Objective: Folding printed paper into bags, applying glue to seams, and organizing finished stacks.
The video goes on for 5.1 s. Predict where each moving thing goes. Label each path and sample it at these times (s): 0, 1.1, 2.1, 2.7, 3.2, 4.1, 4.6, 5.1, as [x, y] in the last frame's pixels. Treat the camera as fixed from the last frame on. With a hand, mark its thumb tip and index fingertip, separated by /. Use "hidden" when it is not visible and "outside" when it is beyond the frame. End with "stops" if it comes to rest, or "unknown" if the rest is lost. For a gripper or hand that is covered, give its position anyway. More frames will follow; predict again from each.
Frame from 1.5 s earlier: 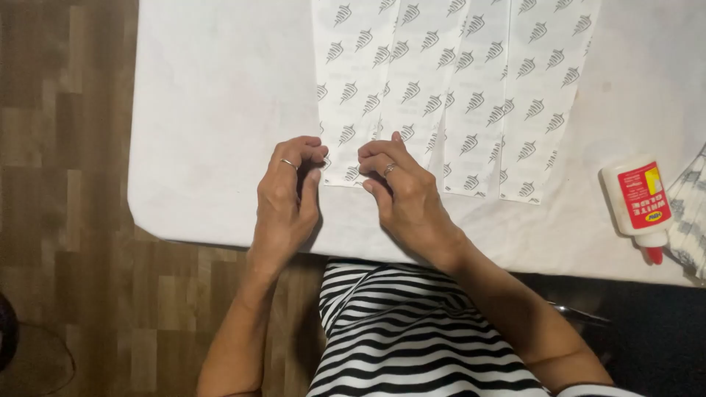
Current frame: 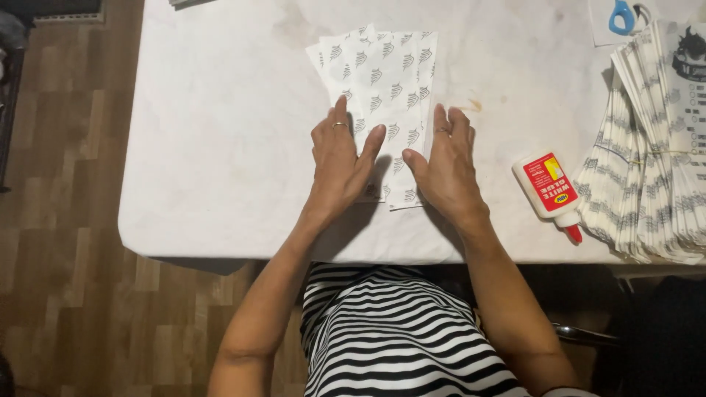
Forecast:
stack of folded patterned paper bags: [384, 116] [305, 122] [373, 153] [370, 171] [372, 164] [362, 177] [325, 192] [289, 185]
left hand: [382, 128]/[341, 102] [285, 135]/[217, 74] [323, 153]/[291, 98] [328, 172]/[301, 110] [327, 168]/[300, 117] [318, 176]/[298, 131] [291, 181]/[280, 151] [381, 255]/[373, 207]
right hand: [409, 153]/[441, 108] [382, 149]/[380, 109] [475, 156]/[484, 148] [438, 184]/[475, 134] [492, 156]/[500, 154] [515, 199]/[487, 157] [452, 215]/[452, 206] [395, 239]/[421, 206]

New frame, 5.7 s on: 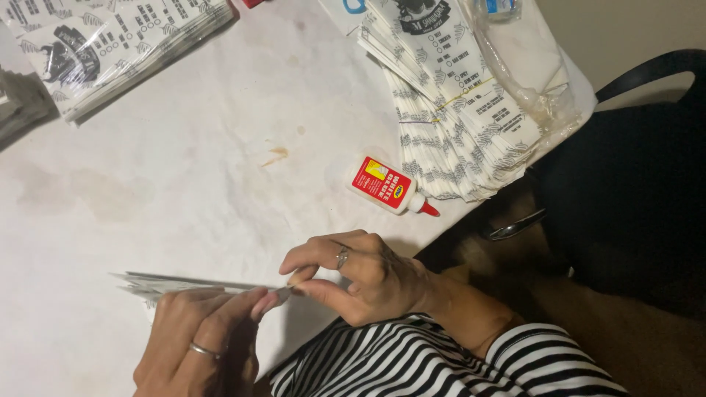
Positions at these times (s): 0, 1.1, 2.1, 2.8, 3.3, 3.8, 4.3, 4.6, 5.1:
stack of folded patterned paper bags: [204, 287] [227, 279] hidden hidden outside stops
bundle of printed shawarma wrappers: [458, 83] [458, 83] [458, 83] [458, 83] [458, 83] [458, 83] [467, 68] [400, 80] [306, 141]
yellow rubber band: [463, 94] [463, 94] [463, 94] [463, 94] [463, 94] [463, 94] [476, 74] [432, 104] [317, 176]
left hand: [262, 290]/[267, 291] [189, 311]/[124, 291] [175, 249]/[170, 261] [175, 251]/[172, 281] [121, 277]/[116, 302] [105, 252]/[153, 284] [313, 144]/[330, 177] [412, 92]/[407, 84] [280, 124]/[301, 110]
right hand: [300, 282]/[288, 266] [333, 225]/[318, 212] outside unknown

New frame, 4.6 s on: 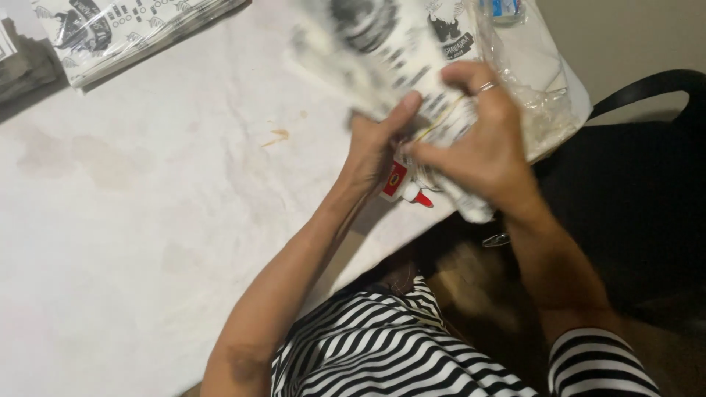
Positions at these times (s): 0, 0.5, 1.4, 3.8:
bundle of printed shawarma wrappers: [408, 88] [307, 134] [224, 182] [367, 130]
bundle of printed shawarma wrappers: [458, 50] [458, 50] [458, 50] outside
plastic-wrapped pack of printed bags: [143, 28] [143, 28] [143, 28] outside
yellow rubber band: [439, 117] [320, 173] [519, 84] hidden
left hand: [414, 100]/[409, 90] [278, 113]/[301, 101] [204, 162]/[188, 161] outside
right hand: [409, 145]/[439, 76] [359, 175]/[368, 175] [486, 101]/[499, 93] outside

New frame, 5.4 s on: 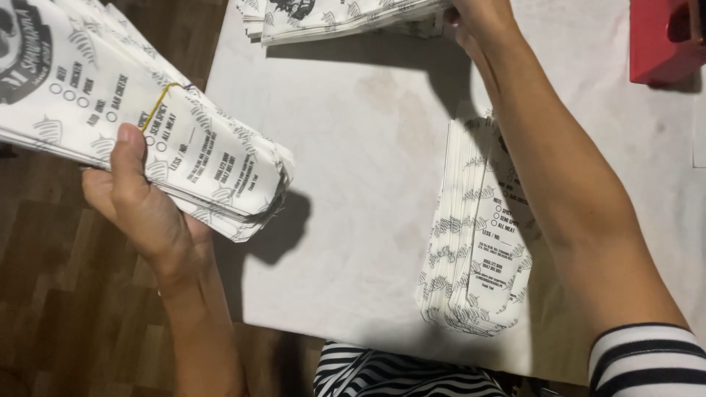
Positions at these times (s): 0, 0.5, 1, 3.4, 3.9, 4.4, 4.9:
bundle of printed shawarma wrappers: [485, 221] [485, 221] [485, 221] [485, 221] [478, 203] [475, 201] [451, 199]
bundle of printed shawarma wrappers: [127, 121] [281, 53] [443, 8] outside outside hidden hidden
white glue bottle with red cap: [635, 317] [635, 317] [635, 317] [635, 317] [585, 290] [649, 308] [649, 310]
left hand: [132, 127]/[124, 103] [272, 40]/[258, 36] outside [415, 166]/[378, 138] [419, 165]/[363, 174] [450, 188]/[389, 167] [426, 168]/[383, 177]

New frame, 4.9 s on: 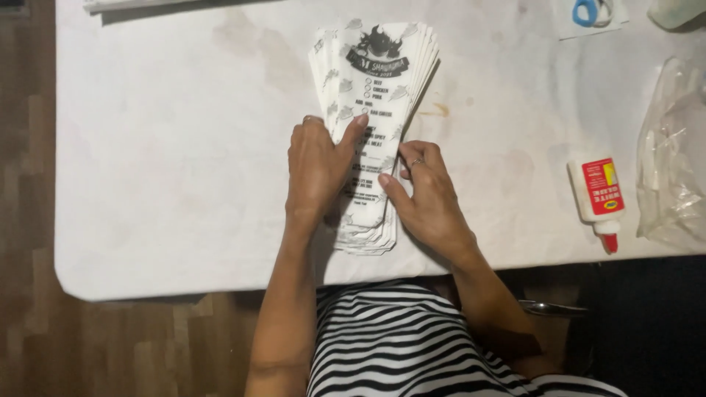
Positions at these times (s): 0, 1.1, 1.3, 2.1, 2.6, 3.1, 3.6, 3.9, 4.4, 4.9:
bundle of printed shawarma wrappers: [370, 138] [381, 133] [389, 133] [396, 135] [394, 136] [397, 135] [391, 134] [394, 136] [397, 125] [356, 132]
left hand: [362, 116]/[328, 138] [353, 152]/[348, 118] [380, 152]/[343, 107] [386, 134]/[364, 102] [354, 141]/[325, 109] [355, 144]/[341, 124] [372, 146]/[345, 108] [370, 142]/[342, 107] [367, 139]/[345, 104] [364, 138]/[346, 112]
right hand: [380, 176]/[398, 142] [412, 149]/[425, 130] [408, 155]/[436, 126] [428, 146]/[438, 135] [450, 151]/[456, 132] [438, 148]/[464, 129] [442, 149]/[460, 130] [451, 150]/[464, 128] [477, 138]/[528, 107] [349, 161]/[368, 114]

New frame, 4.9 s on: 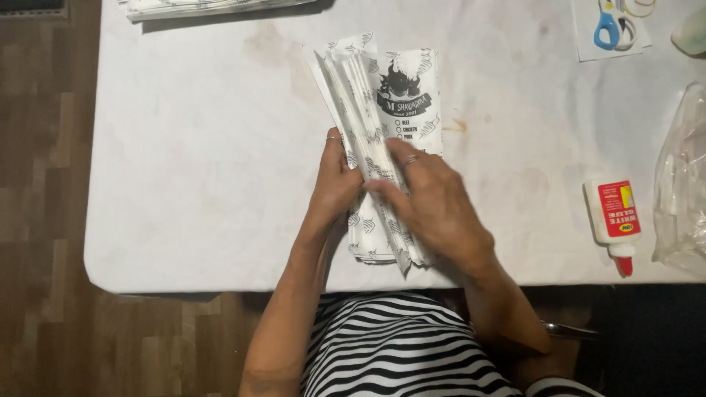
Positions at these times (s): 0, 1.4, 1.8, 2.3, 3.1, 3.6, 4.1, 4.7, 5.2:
bundle of printed shawarma wrappers: [386, 160] [394, 160] [402, 160] [408, 160] [402, 164] [413, 163] [384, 160] [405, 156] [382, 157]
left hand: [381, 161]/[362, 137] [385, 159]/[360, 134] [385, 161]/[360, 134] [384, 161]/[357, 136] [390, 163]/[361, 136] [384, 162]/[357, 138] [396, 138]/[376, 127] [422, 180]/[409, 157] [373, 156]/[369, 111]
right hand: [372, 185]/[388, 140] [414, 168]/[470, 124] [422, 181]/[488, 117] [472, 159]/[504, 127] [436, 178]/[481, 146] [451, 164]/[477, 147] [393, 184]/[418, 150] [408, 185]/[443, 139] [474, 219]/[496, 167]

